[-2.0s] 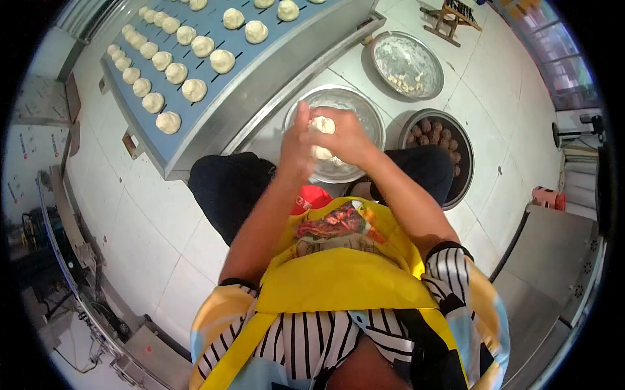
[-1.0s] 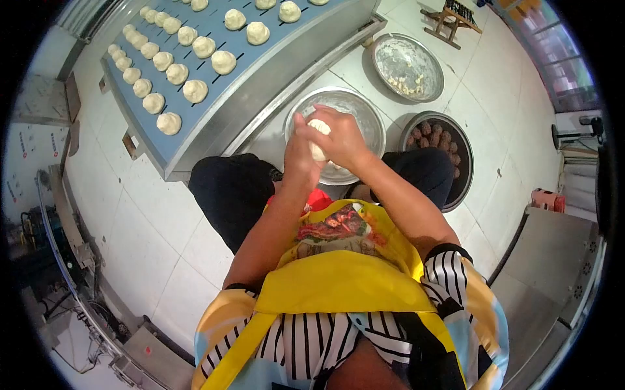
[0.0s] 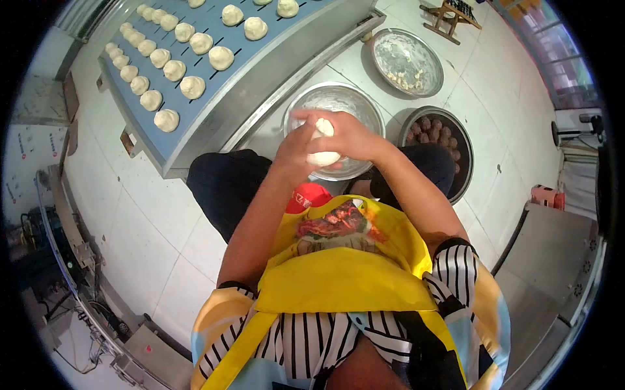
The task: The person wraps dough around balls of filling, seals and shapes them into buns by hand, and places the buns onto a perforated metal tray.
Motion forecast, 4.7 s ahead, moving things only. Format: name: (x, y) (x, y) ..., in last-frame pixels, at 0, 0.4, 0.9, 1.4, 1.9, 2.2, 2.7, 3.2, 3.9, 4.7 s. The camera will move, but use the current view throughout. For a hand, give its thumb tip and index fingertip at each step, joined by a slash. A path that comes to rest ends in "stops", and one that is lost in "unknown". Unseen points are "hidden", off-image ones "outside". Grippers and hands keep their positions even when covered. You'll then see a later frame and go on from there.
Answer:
white pleated bun: (323, 142) (318, 135) (318, 141) (308, 132) (307, 142) (312, 129) (310, 108) (309, 124) (325, 127) (321, 121)
left hand: (307, 114)/(324, 118) (296, 112)/(316, 109) (305, 119)/(319, 119) (284, 111)/(301, 113) (292, 111)/(326, 129) (276, 114)/(315, 112) (321, 129)/(327, 107) (287, 116)/(308, 107) (295, 108)/(326, 107) (293, 100)/(323, 104)
right hand: (306, 140)/(299, 131) (304, 132)/(300, 113) (302, 135)/(296, 128) (297, 136)/(301, 98) (307, 132)/(320, 122) (320, 120)/(329, 111) (332, 91)/(332, 100) (345, 118)/(334, 104) (313, 154)/(314, 106) (303, 143)/(311, 107)

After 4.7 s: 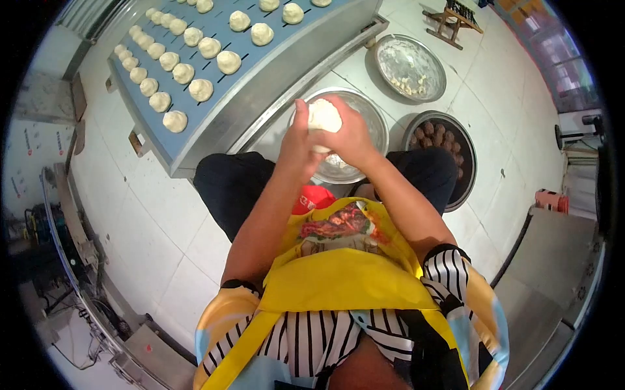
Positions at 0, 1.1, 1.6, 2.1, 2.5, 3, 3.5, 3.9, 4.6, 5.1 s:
white pleated bun: (323, 121) (315, 126) (306, 136) (304, 145) (292, 125) (237, 0) (224, 11) stops
left hand: (298, 101)/(326, 106) (285, 96)/(320, 99) (275, 106)/(316, 107) (266, 121)/(306, 113) (254, 99)/(290, 97) (154, 105)/(146, 108) (162, 134)/(144, 136) stops
right hand: (306, 141)/(314, 108) (299, 144)/(303, 102) (291, 172)/(288, 112) (292, 177)/(284, 125) (295, 145)/(273, 110) (234, 5)/outside (224, 15)/(217, 8) (224, 16)/(216, 13) (220, 20)/(216, 11) (216, 17)/(209, 5)

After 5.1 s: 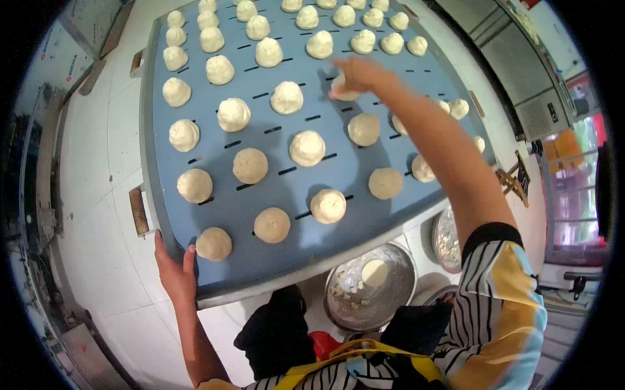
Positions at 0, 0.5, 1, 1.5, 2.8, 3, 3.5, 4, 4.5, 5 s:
round white dough wrapper: (374, 273) (374, 273) (374, 273) (372, 272) (415, 304) (415, 292) (385, 292) (383, 288) (414, 312) (384, 325)
brown filling ball: hidden hidden hidden hidden hidden hidden (427, 300) (420, 309) (455, 347) (410, 376)
left hand: (188, 247)/(156, 231) (178, 264)/(151, 249) (251, 366)/(215, 340) (417, 345)/(424, 317) (444, 332)/(453, 322) (453, 321)/(458, 309) (424, 297)/(423, 293) (423, 290)/(420, 288) (438, 326)/(449, 323) (406, 374)/(417, 351)
right hand: (337, 92)/(336, 61) (437, 362)/(446, 358) unknown

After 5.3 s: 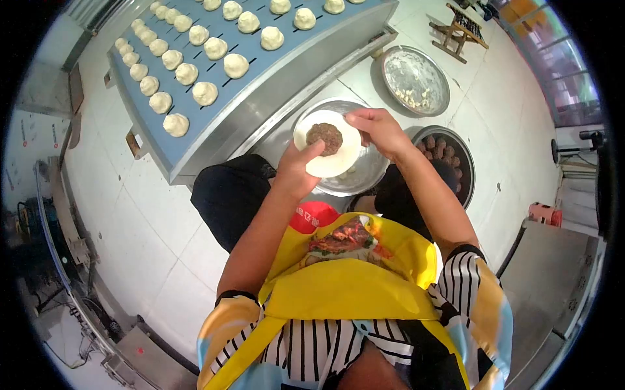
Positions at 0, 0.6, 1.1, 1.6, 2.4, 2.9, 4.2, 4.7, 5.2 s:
round white dough wrapper: (326, 143) (339, 152) (334, 148) (332, 145) (329, 145) (334, 145) (325, 148) stops
brown filling ball: (324, 138) (339, 145) (334, 142) (334, 140) (332, 143) (331, 152) hidden hidden hidden
left hand: (321, 142)/(324, 123) (342, 144)/(336, 126) (336, 142)/(328, 126) (334, 139)/(324, 123) (326, 137)/(326, 125) (329, 140)/(328, 123) (324, 140)/(324, 129) (323, 136)/(324, 123) (297, 127)/(318, 125)
right hand: (348, 120)/(343, 122) (349, 129)/(354, 129) (349, 134)/(350, 130) (349, 136)/(350, 132) (341, 136)/(340, 133) (335, 143)/(335, 137) (330, 142)/(333, 136) (330, 140)/(334, 132) (328, 143)/(330, 141)

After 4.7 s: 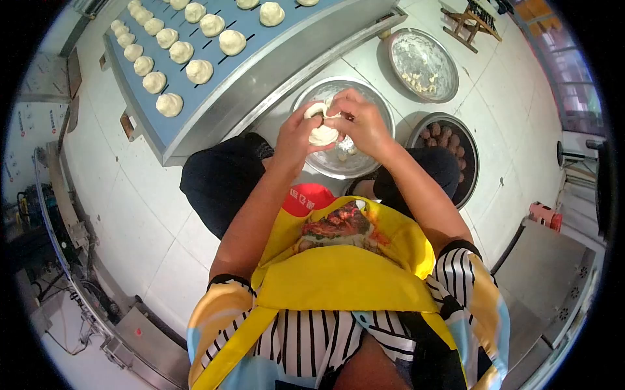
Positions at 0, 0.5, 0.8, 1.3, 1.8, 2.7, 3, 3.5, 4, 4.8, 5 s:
round white dough wrapper: (321, 126) (321, 130) (322, 134) (318, 147) (325, 130) (331, 127) (326, 129) (329, 129) (333, 138) stops
left hand: (321, 119)/(323, 105) (293, 108)/(316, 106) (295, 99)/(327, 110) (314, 95)/(332, 128) (306, 95)/(332, 111) (305, 94)/(335, 99) (303, 89)/(326, 97) (304, 93)/(325, 97) (312, 102)/(332, 107) stops
right hand: (328, 123)/(333, 115) (326, 126)/(328, 124) (329, 128)/(328, 120) (325, 147)/(321, 134) (323, 124)/(324, 109) (316, 124)/(317, 103) (311, 134)/(309, 102) (308, 133)/(313, 108) (314, 138)/(309, 122) (313, 124)/(307, 111) (315, 126)/(313, 115)

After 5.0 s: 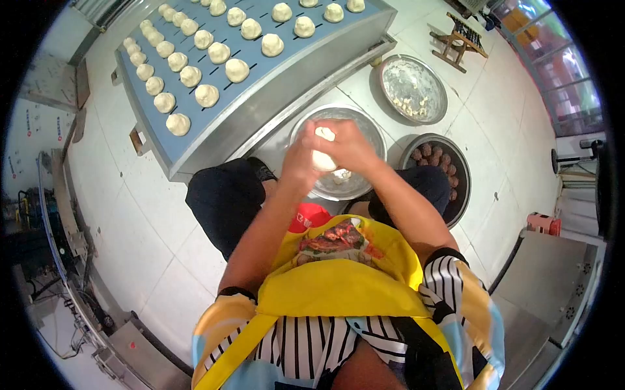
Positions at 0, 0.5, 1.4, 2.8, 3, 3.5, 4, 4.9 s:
round white dough wrapper: (324, 150) (321, 152) (308, 139) (320, 136) (332, 140) (345, 140) (334, 134) (321, 141)
left hand: (308, 123)/(324, 127) (307, 126)/(322, 129) (281, 118)/(298, 118) (296, 126)/(321, 120) (295, 122)/(339, 130) (309, 105)/(344, 115) (303, 107)/(337, 112) (291, 109)/(328, 113)
right hand: (307, 142)/(306, 134) (307, 141)/(302, 133) (307, 138)/(323, 129) (349, 131)/(341, 109) (328, 171)/(327, 110) (328, 166)/(336, 117) (320, 146)/(329, 112) (308, 156)/(313, 116)

